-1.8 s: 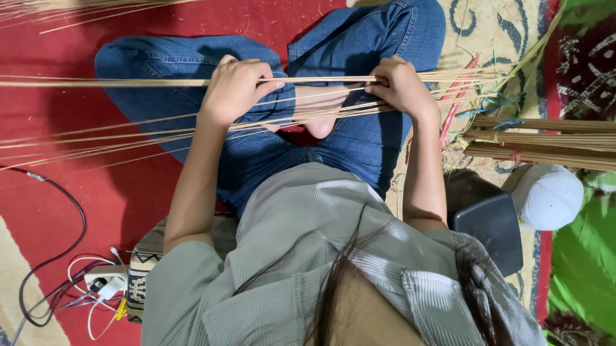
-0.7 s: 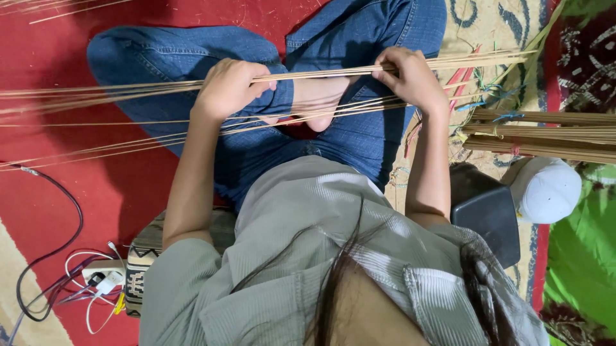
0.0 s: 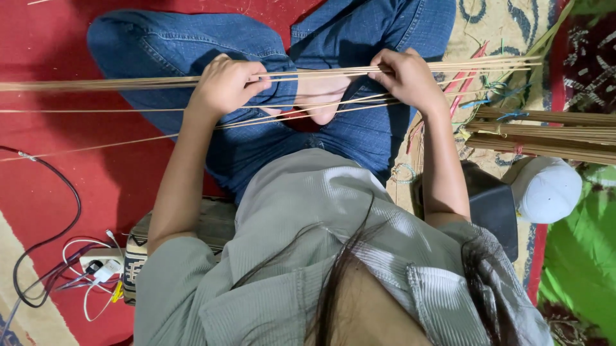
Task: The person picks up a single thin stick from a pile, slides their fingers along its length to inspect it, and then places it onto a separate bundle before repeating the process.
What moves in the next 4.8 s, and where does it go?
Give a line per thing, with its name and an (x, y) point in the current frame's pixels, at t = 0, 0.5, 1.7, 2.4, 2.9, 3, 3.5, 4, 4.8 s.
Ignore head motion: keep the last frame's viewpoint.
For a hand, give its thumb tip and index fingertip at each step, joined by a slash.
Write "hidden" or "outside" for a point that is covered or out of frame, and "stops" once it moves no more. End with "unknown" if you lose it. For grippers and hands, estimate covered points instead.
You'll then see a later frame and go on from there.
bundle of thin tan sticks: (269, 76) (266, 83) (270, 77) (249, 63) (252, 96) (253, 121) (240, 104) (253, 117) (253, 117)
single thin tan stick: hidden (240, 129) (240, 129) (240, 129) (240, 129) (240, 129) (246, 93) (231, 64) (204, 62)
left hand: (268, 82)/(259, 83) (279, 104)/(262, 88) (272, 79)/(274, 72) (275, 66)/(252, 68) (276, 103)/(256, 106) (277, 127)/(261, 133) (273, 114)/(264, 103) (251, 105)/(267, 66) (247, 74)/(246, 77)
right hand: (369, 75)/(372, 71) (365, 96)/(372, 95) (370, 79)/(375, 68) (364, 56)/(369, 54) (381, 101)/(386, 97) (381, 123)/(382, 119) (366, 114)/(365, 97) (387, 66)/(377, 64) (391, 50)/(389, 46)

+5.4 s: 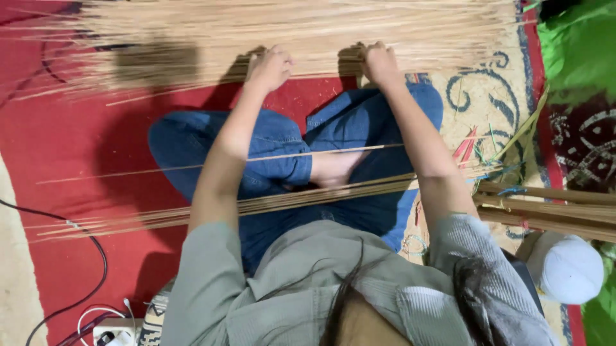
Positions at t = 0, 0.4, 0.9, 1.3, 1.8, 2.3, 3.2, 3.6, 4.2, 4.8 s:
single long tan stick: hidden (292, 55) (279, 58) (280, 98) (276, 130) (230, 129) (222, 136) stops
left hand: (290, 69)/(292, 65) (281, 60)/(286, 59) (290, 53)/(289, 56) (273, 96)/(282, 97) (328, 126)/(338, 121) (322, 129)/(330, 128) (318, 135)/(329, 135) (327, 137)/(338, 133) (322, 134)/(333, 131) (320, 135)/(331, 132)
right hand: (362, 61)/(362, 56) (356, 59)/(352, 60) (357, 68)/(352, 65) (412, 91)/(416, 91) (409, 120)/(413, 118) (428, 133)/(429, 129) (441, 139)/(444, 129) (442, 134)/(436, 133) (433, 137)/(426, 131) (429, 139)/(425, 143)

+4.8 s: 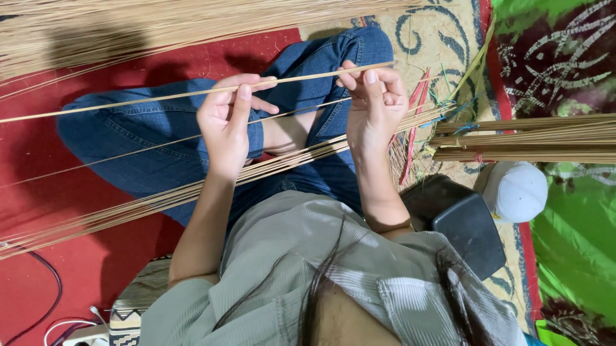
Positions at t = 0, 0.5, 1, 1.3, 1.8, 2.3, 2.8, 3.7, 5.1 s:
single long tan stick: (116, 105) (113, 104) (131, 85) (217, 88) (285, 80) (325, 90) (338, 84) (430, 131) (478, 114)
left hand: (246, 86)/(260, 81) (242, 85)/(256, 76) (204, 79)/(219, 72) (255, 85)/(270, 79) (238, 88)/(249, 80) (267, 97)/(279, 89) (257, 91)/(271, 83) (223, 89)/(236, 75) (204, 86)/(223, 66)
right hand: (370, 74)/(367, 79) (353, 77)/(351, 75) (407, 61)/(396, 57) (375, 69)/(367, 63) (404, 71)/(403, 53) (341, 87)/(357, 78) (360, 79)/(380, 78) (416, 108)/(430, 121) (399, 83)/(409, 90)

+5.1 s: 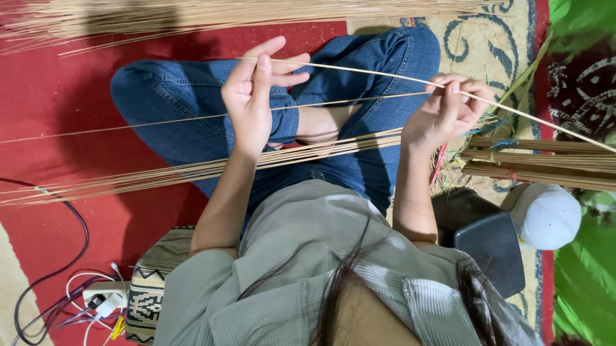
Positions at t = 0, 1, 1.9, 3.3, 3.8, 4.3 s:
single long tan stick: (539, 120) (334, 72) (266, 54) (169, 59) (167, 50) (186, 63)
left hand: (266, 58)/(285, 41) (301, 74)/(313, 67) (258, 56)/(265, 45) (304, 69)/(324, 67) (304, 62)/(323, 61) (294, 66)/(310, 66)
right hand: (451, 83)/(461, 91) (388, 72)/(401, 71) (444, 63)/(452, 61) (410, 71)/(388, 76) (411, 73)/(389, 72) (417, 76)/(411, 72)

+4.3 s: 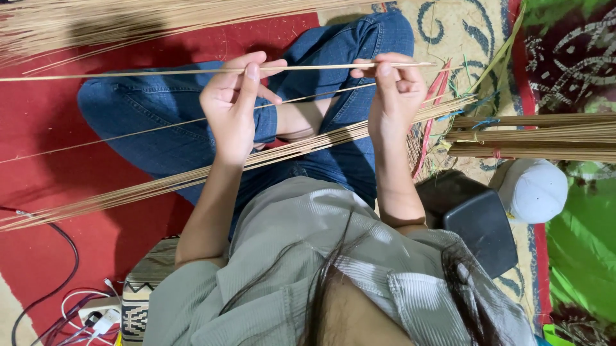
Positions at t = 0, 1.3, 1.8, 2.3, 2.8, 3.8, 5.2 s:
single long tan stick: (140, 73) (146, 78) (148, 74) (154, 72) (264, 84) (413, 88) (523, 104)
left hand: (254, 65)/(272, 64) (252, 69)/(268, 62) (246, 65)/(265, 64) (243, 64)/(264, 53) (293, 81)/(312, 79) (220, 72)/(251, 70) (240, 66)/(267, 81)
right hand: (383, 64)/(378, 60) (337, 82)/(337, 89) (424, 62)/(396, 52) (456, 52)/(432, 52) (393, 71)/(375, 75) (457, 88)/(437, 86) (396, 64)/(389, 73)

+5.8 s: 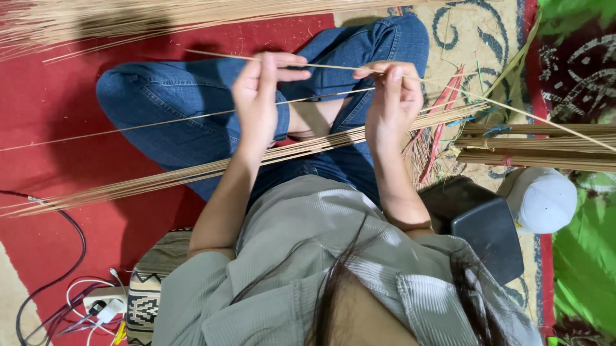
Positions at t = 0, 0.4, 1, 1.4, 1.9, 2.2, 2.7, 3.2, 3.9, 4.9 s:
single long tan stick: (501, 104) (438, 82) (391, 72) (335, 75) (287, 57) (250, 69) (172, 58) (171, 66) (261, 58) (232, 109)
left hand: (269, 56)/(295, 61) (276, 65)/(301, 66) (236, 53)/(271, 63) (287, 71)/(316, 73) (209, 55)/(247, 62) (269, 62)/(296, 63) (223, 54)/(251, 53) (260, 61)/(280, 55) (239, 58)/(227, 50) (266, 103)/(263, 93)
right hand: (395, 70)/(376, 71) (398, 72)/(380, 76) (398, 70)/(388, 75) (393, 64)/(383, 74) (426, 52)/(413, 56) (389, 58)/(380, 65) (435, 50)/(417, 50) (419, 55)/(401, 52) (450, 53)/(459, 40) (363, 100)/(359, 84)

